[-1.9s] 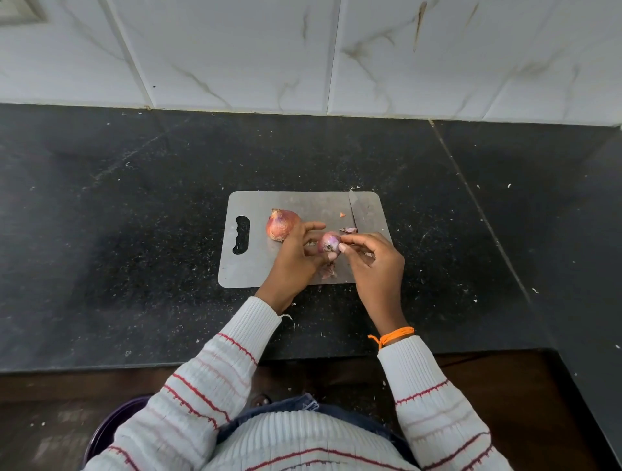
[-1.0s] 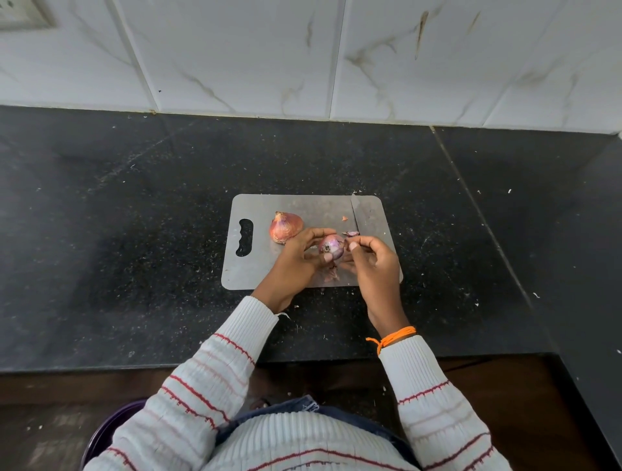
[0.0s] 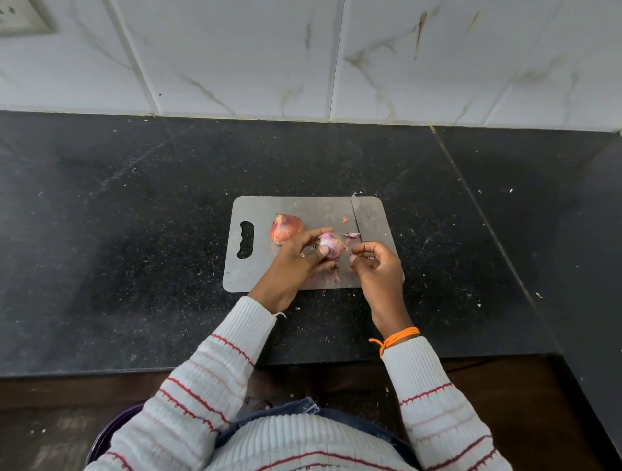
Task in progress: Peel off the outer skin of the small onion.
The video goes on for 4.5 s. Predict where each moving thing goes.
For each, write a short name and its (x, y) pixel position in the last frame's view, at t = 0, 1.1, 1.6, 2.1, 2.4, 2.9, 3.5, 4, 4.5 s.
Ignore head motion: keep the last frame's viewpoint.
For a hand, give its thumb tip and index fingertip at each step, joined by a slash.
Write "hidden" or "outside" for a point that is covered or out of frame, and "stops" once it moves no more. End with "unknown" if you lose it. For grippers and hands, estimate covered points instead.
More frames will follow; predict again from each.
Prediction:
left hand: (327, 248)/(334, 231) (336, 254)/(331, 237) (338, 261)/(328, 241) (341, 259)/(328, 239) (342, 255)/(328, 238) (339, 255)/(324, 237) (345, 258)/(328, 240) (343, 262)/(326, 240) (339, 259)/(330, 235)
right hand: (353, 253)/(351, 245) (346, 245)/(344, 240) (341, 251)/(342, 243) (343, 247)/(344, 243) (348, 244)/(346, 241) (343, 246)/(343, 241) (358, 238)/(348, 238) (344, 243)/(344, 240) (356, 243)/(350, 240)

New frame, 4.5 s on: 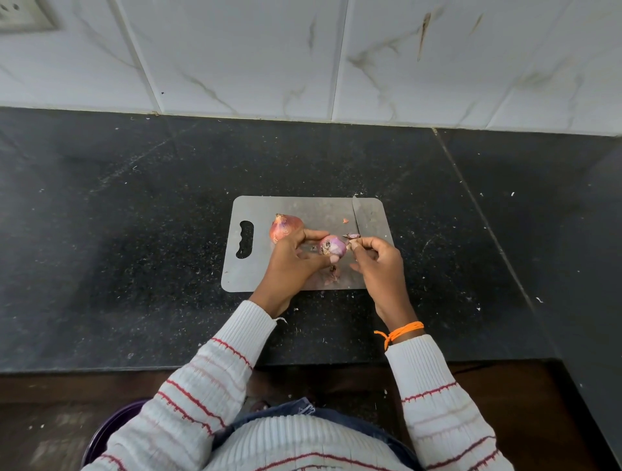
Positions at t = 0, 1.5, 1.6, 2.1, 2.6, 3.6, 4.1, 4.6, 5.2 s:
left hand: (338, 260)/(330, 236) (332, 246)/(332, 231) (332, 247)/(333, 231) (335, 247)/(333, 228) (332, 248)/(331, 229) (334, 248)/(336, 226) (337, 248)/(338, 227) (336, 249)/(335, 226) (331, 247)/(327, 226)
right hand: (355, 244)/(350, 241) (343, 242)/(343, 239) (347, 242)/(345, 238) (345, 239)/(344, 237) (350, 238)/(347, 233) (357, 241)/(348, 233) (344, 242)/(346, 238) (349, 236)/(346, 234) (348, 249)/(351, 247)

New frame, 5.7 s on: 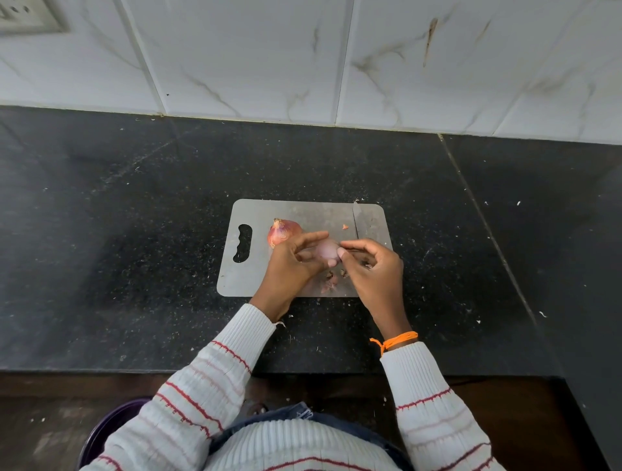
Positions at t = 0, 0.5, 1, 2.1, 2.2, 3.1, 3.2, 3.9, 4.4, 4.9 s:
right hand: (342, 250)/(341, 240) (338, 254)/(342, 244) (360, 244)/(347, 254) (338, 249)/(340, 241) (339, 248)/(341, 244) (347, 241)/(345, 247) (341, 244)/(341, 238) (347, 246)/(343, 244) (340, 248)/(340, 244) (339, 250)/(339, 242)

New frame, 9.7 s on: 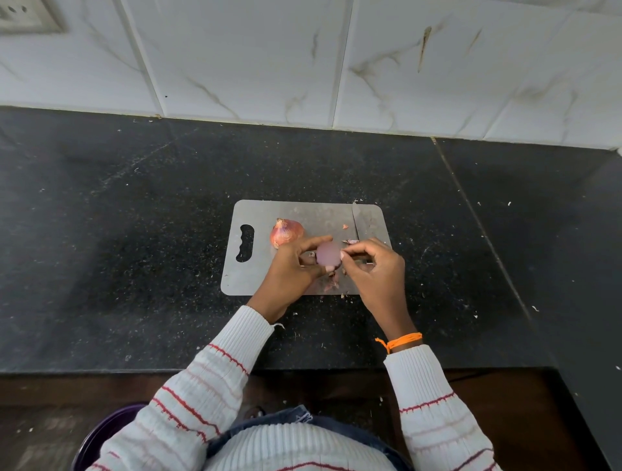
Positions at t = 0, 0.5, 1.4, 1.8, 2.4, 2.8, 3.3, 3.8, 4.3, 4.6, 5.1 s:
left hand: (332, 269)/(332, 238) (333, 268)/(342, 241) (333, 264)/(338, 237) (331, 265)/(338, 239) (333, 260)/(336, 236) (335, 261)/(340, 238) (330, 261)/(342, 234) (331, 257)/(333, 229) stops
right hand: (342, 253)/(342, 249) (354, 255)/(356, 255) (344, 253)/(345, 245) (347, 252)/(346, 246) (345, 252)/(346, 246) (348, 249)/(348, 247) (353, 258)/(358, 257) (346, 244)/(346, 240) stops

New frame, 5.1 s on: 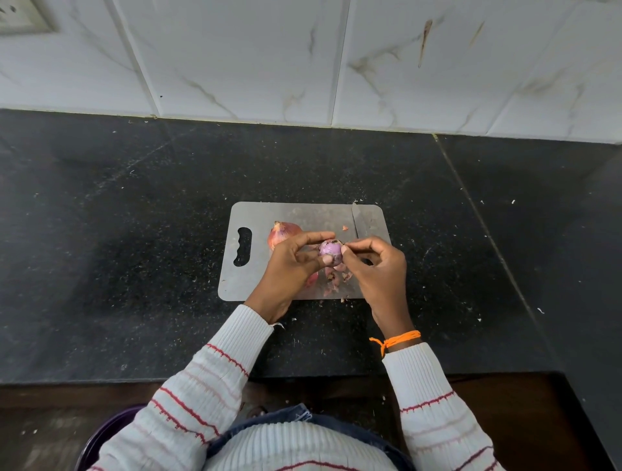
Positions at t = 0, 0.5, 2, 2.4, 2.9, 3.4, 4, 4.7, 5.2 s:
left hand: (332, 261)/(335, 236) (333, 259)/(333, 236) (328, 259)/(330, 232) (340, 270)/(329, 241) (345, 274)/(330, 242) (341, 270)/(334, 240) (330, 264)/(334, 246) (326, 254)/(332, 246) (330, 258)/(333, 248)
right hand: (342, 250)/(344, 247) (344, 244)/(344, 243) (348, 243)/(342, 238) (333, 250)/(337, 243) (340, 253)/(342, 249) (360, 259)/(352, 254) (338, 252)/(340, 246) stops

